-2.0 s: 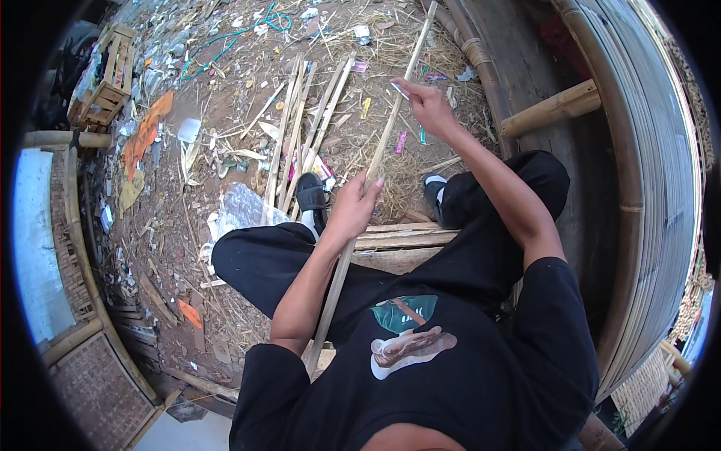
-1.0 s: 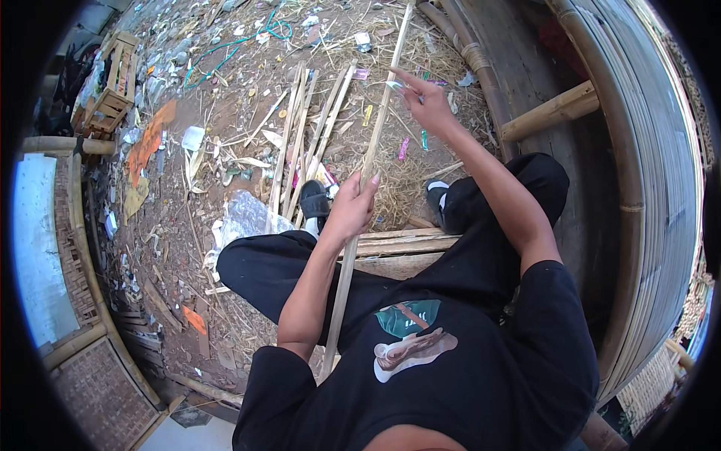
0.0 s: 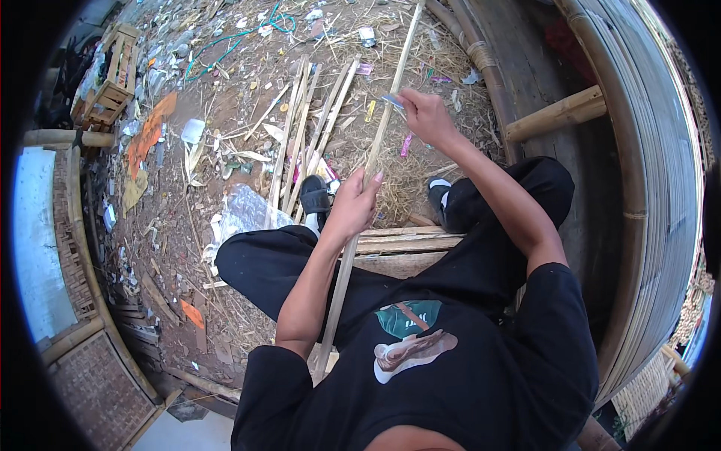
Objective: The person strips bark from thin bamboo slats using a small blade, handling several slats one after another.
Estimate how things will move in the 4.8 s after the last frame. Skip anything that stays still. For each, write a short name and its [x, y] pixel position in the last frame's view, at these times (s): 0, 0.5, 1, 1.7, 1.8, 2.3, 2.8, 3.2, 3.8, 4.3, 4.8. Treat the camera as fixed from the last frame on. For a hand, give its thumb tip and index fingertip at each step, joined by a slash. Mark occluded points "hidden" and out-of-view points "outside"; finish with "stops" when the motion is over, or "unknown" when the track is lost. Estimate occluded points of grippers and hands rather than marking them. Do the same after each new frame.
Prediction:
long thin bamboo slat: [366, 182] [366, 182] [368, 180] [364, 182] [365, 183] [360, 181] [366, 181] [349, 182] [352, 179] [355, 179] [345, 177]
small metal blade: [394, 101] [395, 98] [398, 95] [399, 92] [398, 94] [396, 91] [383, 100] [351, 160] [382, 118] [368, 138] [382, 113]
right hand: [401, 92]/[404, 94] [400, 97]/[403, 100] [397, 101]/[398, 104] [405, 88]/[410, 92] [404, 92]/[407, 94] [395, 92]/[397, 90] [392, 107]/[384, 91] [372, 154]/[357, 143] [373, 115]/[383, 120] [367, 137]/[375, 138] [382, 115]/[388, 111]

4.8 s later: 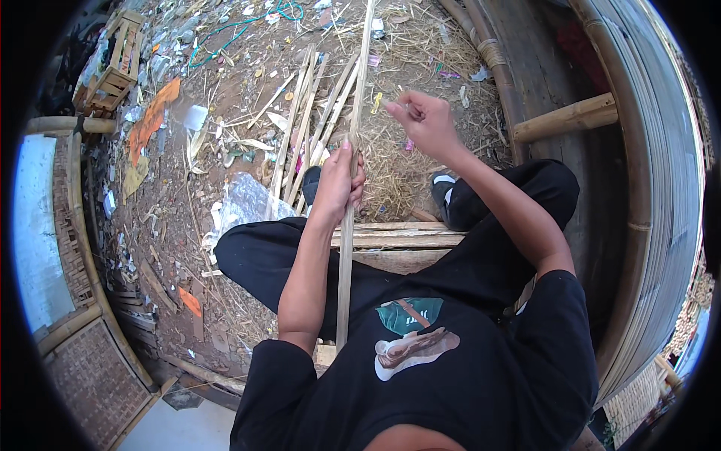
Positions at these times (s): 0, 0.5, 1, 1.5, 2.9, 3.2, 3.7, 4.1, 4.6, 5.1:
long thin bamboo slat: [353, 169] [365, 172] [376, 180] [375, 198] [368, 205] [372, 206] stops
small metal blade: [394, 106] [390, 124] [426, 70] [419, 92] [403, 93] [416, 83] [394, 77] [396, 85] [402, 77] [406, 76]
left hand: [346, 137]/[362, 160] [353, 127]/[369, 144] [388, 149]/[390, 160] [394, 169]/[393, 181] [382, 182]/[377, 193] [383, 180]/[382, 193] [380, 173]/[383, 188] [383, 172]/[383, 186] [384, 175]/[383, 192] [383, 177]/[380, 193]
right hand: [394, 107]/[401, 104] [369, 131]/[379, 140] [417, 76]/[412, 72] [430, 102]/[401, 77] [430, 95]/[399, 75] [433, 90]/[403, 74] [406, 81]/[400, 71] [402, 82]/[404, 90] [406, 76]/[405, 85] [407, 78]/[409, 88]

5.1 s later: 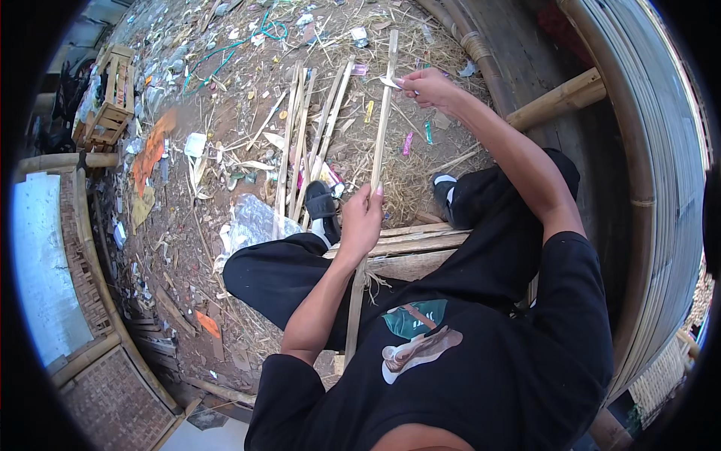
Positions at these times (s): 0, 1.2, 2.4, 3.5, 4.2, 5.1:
long thin bamboo slat: [371, 210] [369, 200] [350, 207] [349, 204] [344, 206] [350, 208]
small metal blade: [390, 82] [379, 74] [344, 108] [346, 99] stops
left hand: [379, 185]/[379, 201] [377, 166]/[383, 183] [340, 104]/[359, 131] [324, 92]/[352, 105] [312, 93]/[347, 107] [323, 86]/[358, 102]
right hand: [391, 84]/[395, 93] [387, 69]/[384, 76] [365, 102]/[366, 116] [355, 90]/[362, 103] [357, 77]/[364, 96] [354, 86]/[359, 101]

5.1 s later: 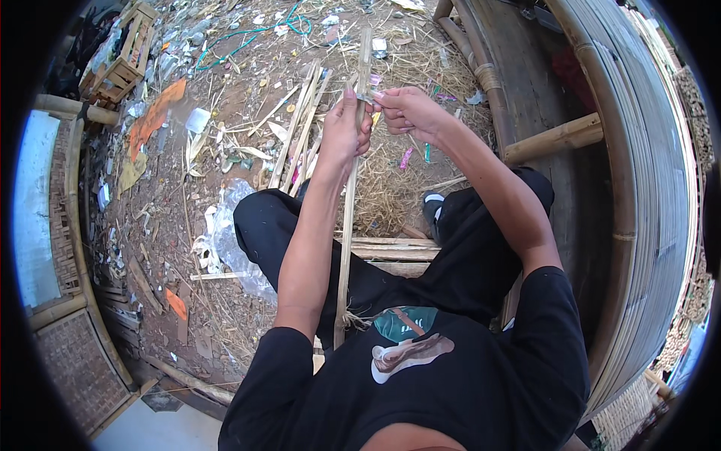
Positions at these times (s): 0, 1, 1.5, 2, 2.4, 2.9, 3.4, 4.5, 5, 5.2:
long thin bamboo slat: [349, 205] [348, 200] [350, 191] [346, 192] [345, 193] [348, 195] [351, 194] stops
small metal blade: [365, 98] [367, 86] [369, 77] [370, 77] [364, 74] [366, 78] stops
left hand: [347, 85]/[376, 107] [345, 78]/[375, 96] [350, 68]/[369, 84] [349, 66]/[364, 80] [346, 64]/[362, 79] [348, 67]/[371, 86] [356, 76]/[375, 101] [370, 78]/[374, 101] [364, 72]/[372, 102] [362, 70]/[373, 102]
right hand: [375, 91]/[376, 106] [383, 82]/[383, 93] [387, 73]/[390, 83] [379, 73]/[379, 82] [374, 69]/[369, 78] [379, 72]/[380, 73] [378, 76]/[375, 70] [380, 80]/[379, 78] [378, 78]/[377, 87] [377, 74]/[376, 82]

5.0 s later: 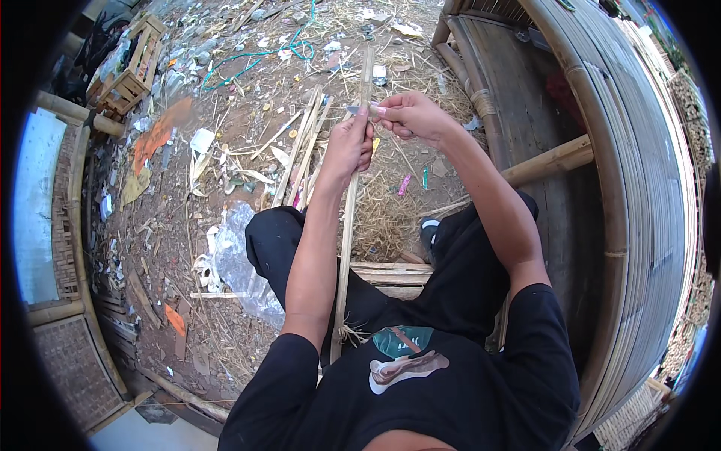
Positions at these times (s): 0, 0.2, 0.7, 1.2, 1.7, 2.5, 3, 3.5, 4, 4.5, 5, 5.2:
small metal blade: [366, 110] [366, 110] [368, 94] [367, 111] [368, 105] [369, 91] [372, 108] [363, 103] [360, 111] [367, 115] [389, 97] [382, 91]
left hand: [361, 104]/[369, 133] [359, 101]/[370, 132] [340, 103]/[371, 133] [345, 100]/[370, 128] [340, 102]/[365, 133] [336, 105]/[362, 138] [343, 108]/[373, 141] [340, 113]/[374, 144] [345, 118]/[370, 148] [332, 117]/[366, 146] [369, 129]/[377, 141] [387, 141]/[388, 142]
right hand: [375, 109]/[374, 118] [374, 106]/[373, 113] [385, 94]/[381, 104] [380, 110]/[375, 119] [376, 95]/[379, 102] [380, 89]/[379, 95] [370, 111]/[377, 101] [377, 103]/[380, 98] [370, 109]/[376, 102] [365, 112]/[377, 114] [374, 96]/[385, 95] [374, 93]/[385, 87]

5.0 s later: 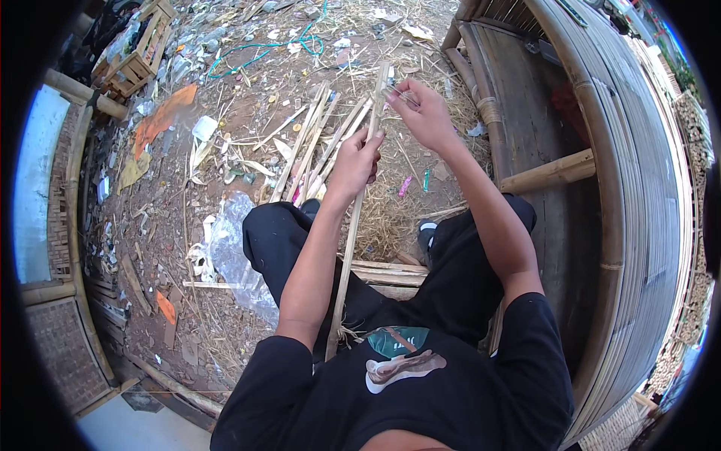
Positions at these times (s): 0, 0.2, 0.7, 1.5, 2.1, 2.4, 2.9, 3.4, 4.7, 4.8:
long thin bamboo slat: [355, 221] [363, 222] [362, 222] [361, 227] [359, 230] [354, 227] [358, 229] [360, 226] [351, 240] [350, 241]
small metal blade: [401, 97] [395, 91] [401, 92] [402, 133] [385, 163] [391, 145] [400, 115] [409, 115] [407, 127] [408, 129]
left hand: [379, 127]/[385, 140] [396, 141]/[396, 141] [388, 141]/[385, 129] [389, 164]/[390, 172] [390, 171]/[386, 181] [386, 162]/[383, 177] [384, 162]/[387, 183] [388, 164]/[390, 184] [387, 172]/[383, 186] [387, 173]/[382, 186]
right hand: [386, 95]/[397, 95] [386, 92]/[398, 87] [397, 94]/[398, 94] [412, 143]/[403, 126] [396, 162]/[390, 149] [410, 132]/[406, 117] [407, 130]/[384, 103] [419, 121]/[388, 105] [423, 131]/[389, 123] [422, 131]/[387, 123]

